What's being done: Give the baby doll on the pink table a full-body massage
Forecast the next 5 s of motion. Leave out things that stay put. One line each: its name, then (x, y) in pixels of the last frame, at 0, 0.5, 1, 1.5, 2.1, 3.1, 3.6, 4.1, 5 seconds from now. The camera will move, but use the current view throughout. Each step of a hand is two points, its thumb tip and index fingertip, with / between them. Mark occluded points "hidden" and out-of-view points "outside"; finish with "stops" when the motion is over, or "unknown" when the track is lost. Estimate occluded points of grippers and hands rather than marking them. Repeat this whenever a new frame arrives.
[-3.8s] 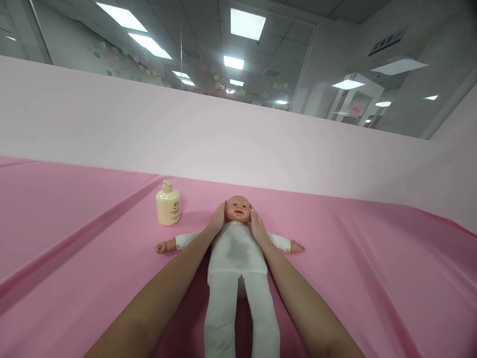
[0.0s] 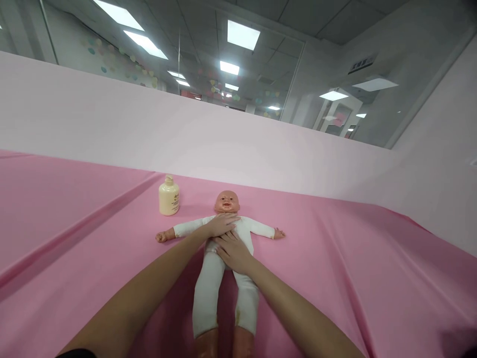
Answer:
baby doll in white suit: (227, 248) (231, 245) (231, 242) (228, 247) (228, 244) (229, 240) (228, 249) (228, 244) (228, 236)
left hand: (238, 226)/(243, 219) (233, 252)/(245, 245) (231, 245)/(241, 243) (243, 229)/(254, 223) (229, 243)/(238, 230) (205, 226)/(206, 214) (209, 285)/(222, 257) (195, 229)/(196, 227) (204, 209)/(200, 203)
right hand: (217, 248)/(212, 240) (249, 236)/(250, 224) (233, 228)/(229, 217) (233, 259)/(218, 252) (244, 256)/(234, 242) (251, 229)/(252, 218) (248, 285)/(241, 261) (265, 226)/(261, 226) unknown

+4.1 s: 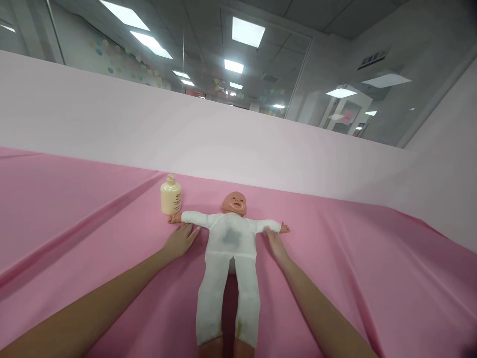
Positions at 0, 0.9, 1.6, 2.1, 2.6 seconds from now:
left hand: (198, 229)/(198, 228) (207, 209)/(203, 203) (210, 215)/(212, 208) (208, 213)/(207, 206) (207, 210)/(206, 205)

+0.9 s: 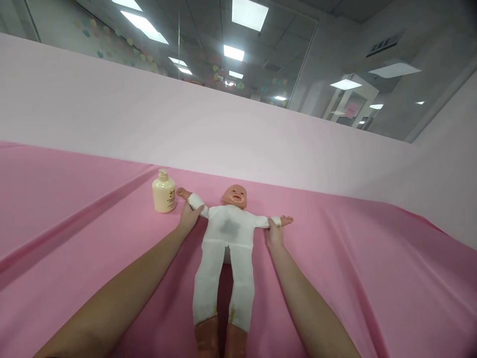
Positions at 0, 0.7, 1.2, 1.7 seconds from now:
left hand: (203, 207)/(199, 200) (206, 213)/(208, 206) (205, 212)/(203, 204) (203, 208)/(202, 203)

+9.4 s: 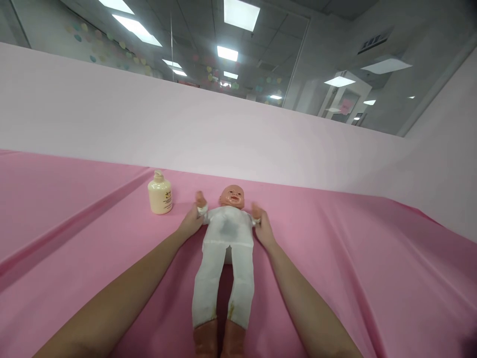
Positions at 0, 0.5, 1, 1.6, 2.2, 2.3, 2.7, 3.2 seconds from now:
right hand: (256, 222)/(257, 209) (264, 221)/(273, 209) (265, 220)/(270, 209) (251, 223)/(244, 214) (252, 217)/(253, 205) (253, 221)/(252, 210) (253, 224)/(249, 219) (254, 224)/(250, 217)

